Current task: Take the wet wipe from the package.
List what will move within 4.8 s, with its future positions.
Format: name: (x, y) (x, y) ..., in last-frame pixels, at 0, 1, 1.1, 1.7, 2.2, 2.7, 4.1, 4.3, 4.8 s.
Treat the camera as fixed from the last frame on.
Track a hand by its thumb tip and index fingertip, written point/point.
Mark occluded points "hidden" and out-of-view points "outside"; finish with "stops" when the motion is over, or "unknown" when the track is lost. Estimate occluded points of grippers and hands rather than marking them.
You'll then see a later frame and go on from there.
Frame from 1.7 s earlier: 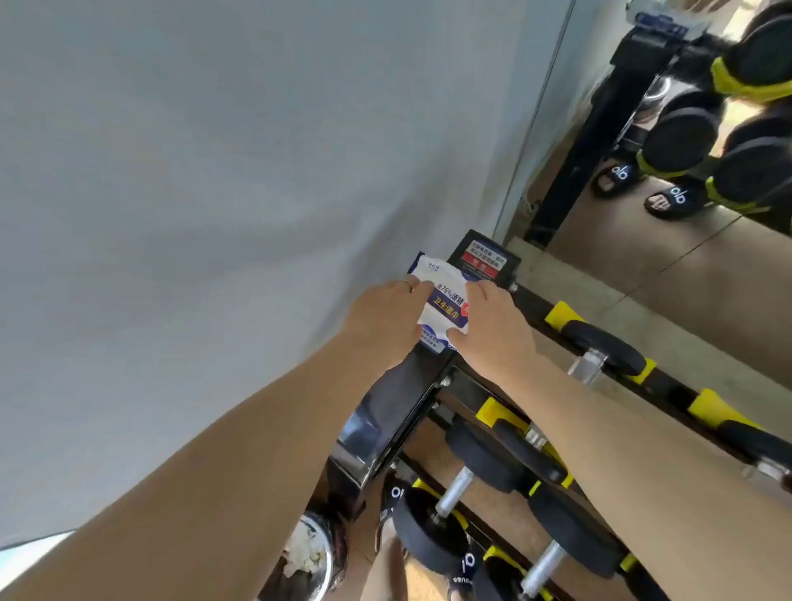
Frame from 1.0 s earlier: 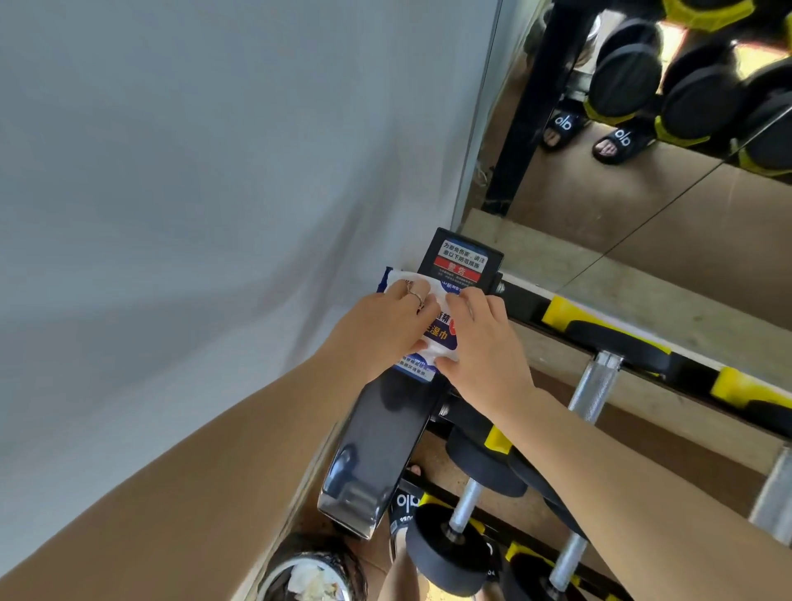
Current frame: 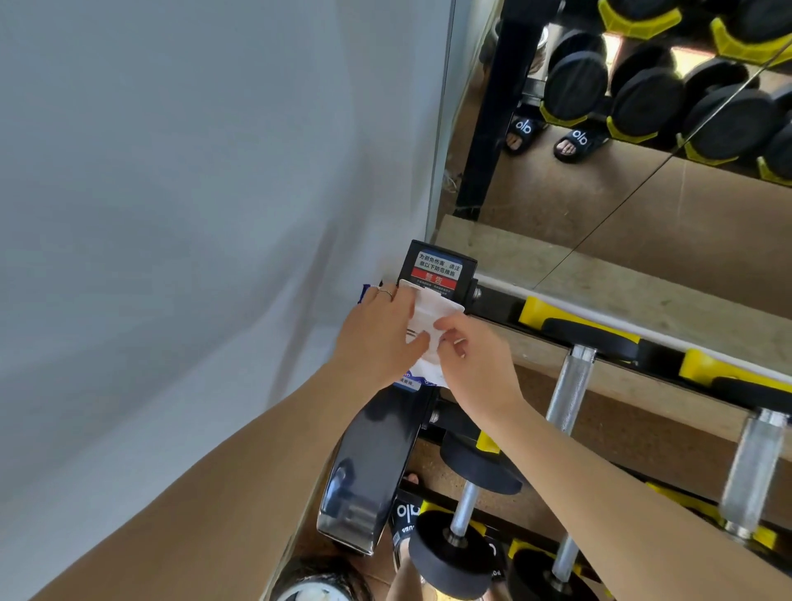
white and blue wet wipe package: (423, 335) (407, 339) (407, 337) (406, 340) (410, 339) (409, 339) (414, 339) (412, 340) (419, 337)
white wet wipe: hidden hidden hidden (413, 328) (427, 319) (418, 326) (442, 325) (446, 333) (459, 354)
left hand: (428, 325)/(411, 297) (387, 319)/(390, 321) (387, 318)/(389, 319) (387, 319)/(387, 321) (387, 316)/(388, 320) (387, 319)/(388, 320) (389, 318)/(387, 316) (396, 320)/(393, 325) (421, 339)/(431, 323)
right hand: (450, 333)/(433, 323) (405, 331)/(403, 319) (405, 329)/(402, 316) (417, 330)/(416, 317) (428, 314)/(426, 319) (413, 320)/(411, 311) (423, 338)/(434, 326) (429, 338)/(429, 319) (444, 359)/(447, 329)

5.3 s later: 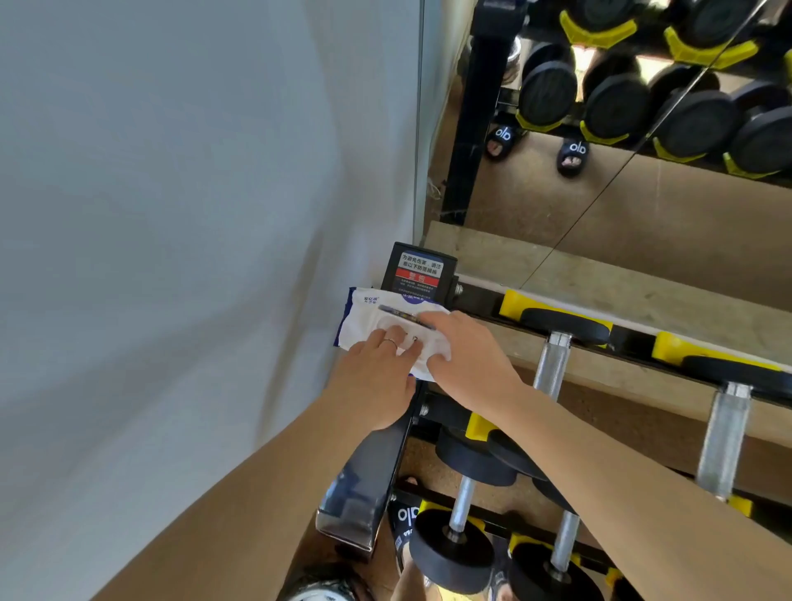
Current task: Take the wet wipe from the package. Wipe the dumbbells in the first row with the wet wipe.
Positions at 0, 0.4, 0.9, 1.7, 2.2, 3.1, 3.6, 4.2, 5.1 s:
white wet wipe: (432, 351) (451, 360) (475, 371) (556, 367) (580, 364) (569, 352) (569, 356) (579, 342) (556, 348)
left hand: (412, 368)/(419, 330) (369, 350)/(380, 320) (436, 345)/(432, 334) (548, 360)/(545, 353) (561, 356)/(565, 354) (565, 314)/(574, 298) (560, 318)/(570, 309) (559, 317)/(568, 310) (556, 320)/(564, 312)
right hand: (437, 351)/(418, 310) (424, 379)/(402, 328) (457, 359)/(460, 333) (562, 374)/(564, 352) (585, 362)/(602, 349) (573, 366)/(569, 346) (552, 369)/(557, 342) (576, 346)/(573, 342) (532, 366)/(546, 336)

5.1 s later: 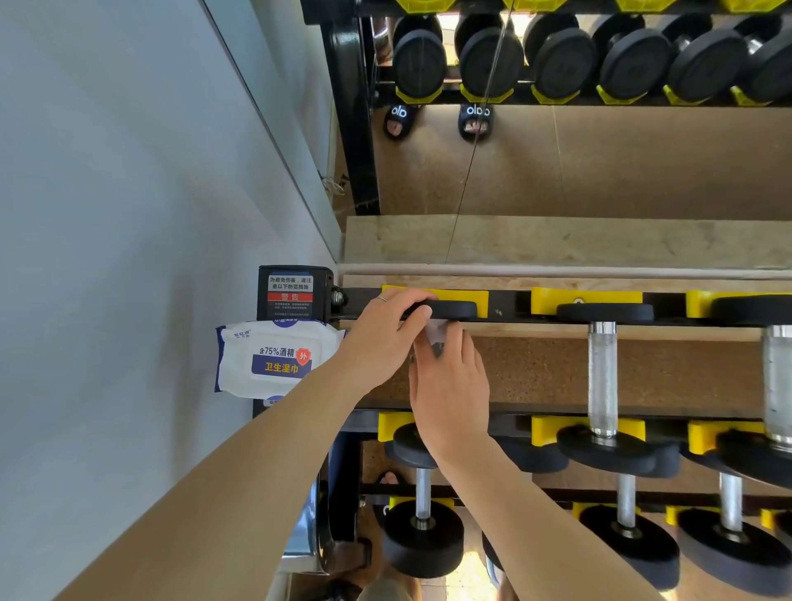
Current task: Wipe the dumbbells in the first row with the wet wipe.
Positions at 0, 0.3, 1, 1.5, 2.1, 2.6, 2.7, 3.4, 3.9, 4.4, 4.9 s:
white wet wipe: (437, 332) (430, 334) (453, 337) (429, 357) (431, 368) (455, 347) (461, 350) (439, 384) (418, 427) (456, 405) (452, 412)
right hand: (419, 356)/(425, 322) (436, 341)/(424, 324) (453, 349)/(438, 362) (438, 362)/(443, 360) (443, 368)/(439, 362) (459, 340)/(459, 338) (466, 343)/(465, 335) (446, 377)/(442, 376) (420, 425)/(415, 431) (453, 422)/(447, 434) (440, 422)/(444, 423)

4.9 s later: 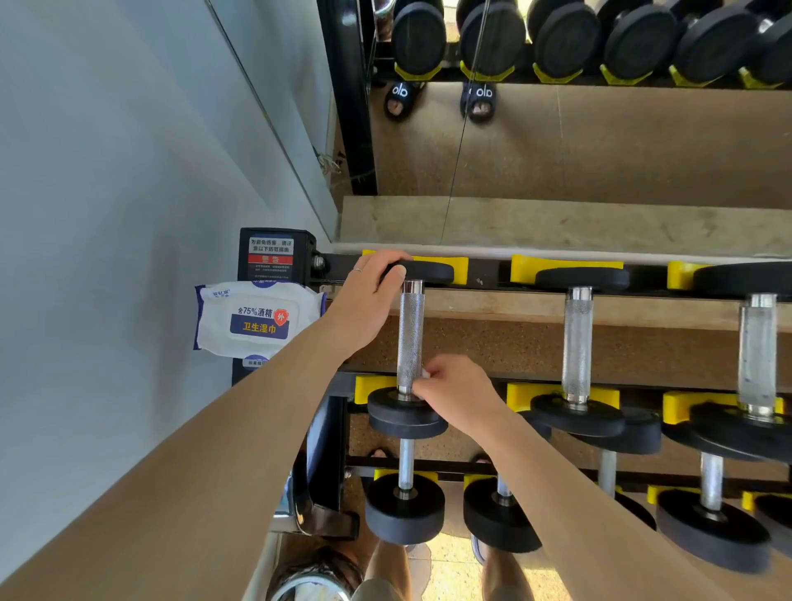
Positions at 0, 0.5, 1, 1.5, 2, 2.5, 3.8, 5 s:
white wet wipe: (426, 374) (431, 392) (430, 383) (430, 373) (418, 302) (398, 308) (530, 327) (591, 316)
left hand: (396, 268)/(411, 259) (397, 267)/(412, 260) (398, 268)/(411, 259) (397, 268)/(411, 258) (395, 268)/(410, 259) (396, 266)/(411, 257) (430, 256)/(427, 237) (571, 272)/(591, 269)
right hand: (414, 383)/(418, 385) (416, 386)/(405, 397) (386, 372)/(383, 372) (432, 359)/(433, 378) (424, 292)/(427, 291) (404, 316)/(399, 312) (528, 335)/(525, 326) (590, 303)/(570, 304)

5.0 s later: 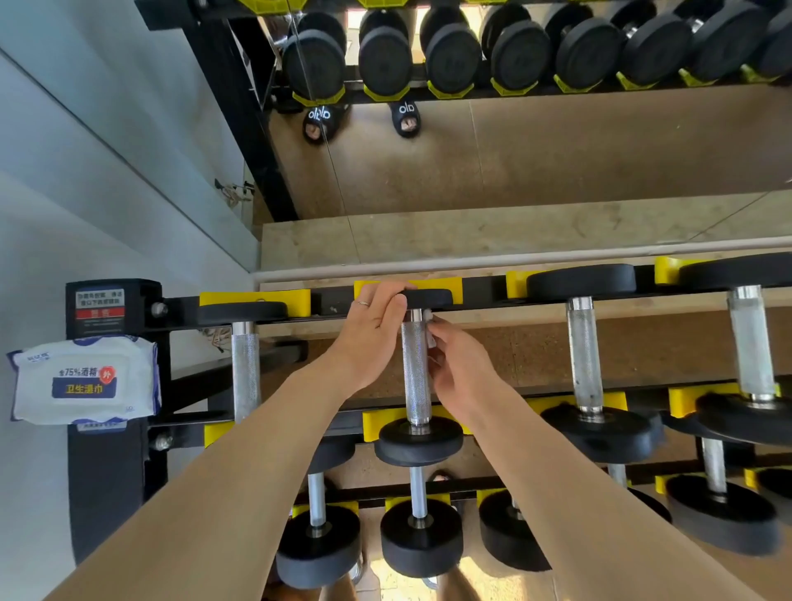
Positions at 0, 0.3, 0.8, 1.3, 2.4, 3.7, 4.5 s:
white wet wipe: (431, 335) (423, 317) (418, 341) (406, 363) (436, 417) (422, 319) (403, 390)
right hand: (426, 322)/(413, 324) (425, 320)/(413, 322) (425, 346)/(422, 339) (418, 371)/(405, 358) (438, 413)/(448, 441) (432, 317)/(420, 316) (411, 392)/(404, 395)

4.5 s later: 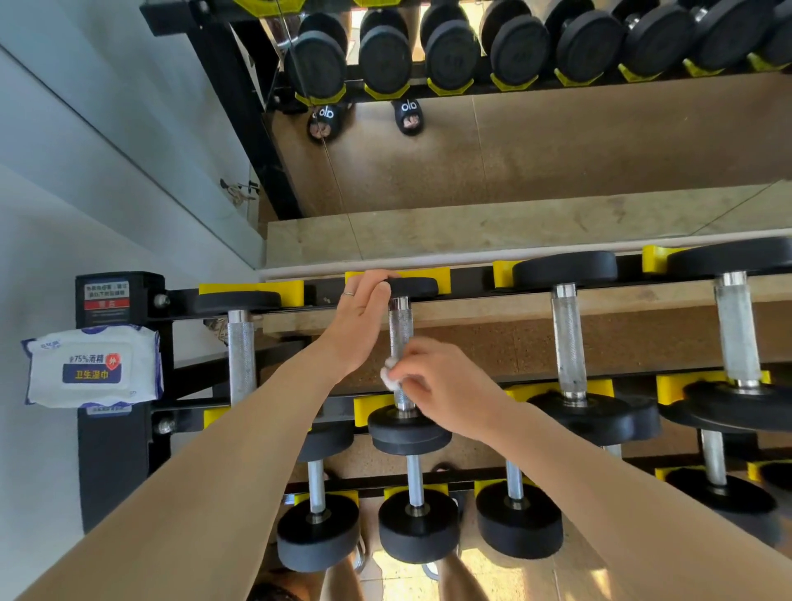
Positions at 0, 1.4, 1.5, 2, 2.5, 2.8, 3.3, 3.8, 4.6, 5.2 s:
white wet wipe: (390, 374) (560, 299) (575, 292) (549, 301) (554, 298) (591, 297) (585, 292) (570, 307) (577, 310) (591, 315)
left hand: (381, 283)/(403, 279) (452, 247)/(457, 257) (503, 245)/(505, 238) (552, 254)/(557, 264) (560, 244)/(565, 269) (558, 243)/(576, 267) (556, 246)/(569, 269) (555, 246)/(560, 269) stops
right hand: (397, 376)/(391, 379) (571, 305)/(558, 299) (586, 301)/(576, 296) (560, 320)/(552, 295) (564, 319)/(564, 299) (592, 294)/(582, 300) (586, 296)/(576, 305) (573, 327)/(577, 297) (590, 325)/(577, 307) (589, 322)/(582, 321)

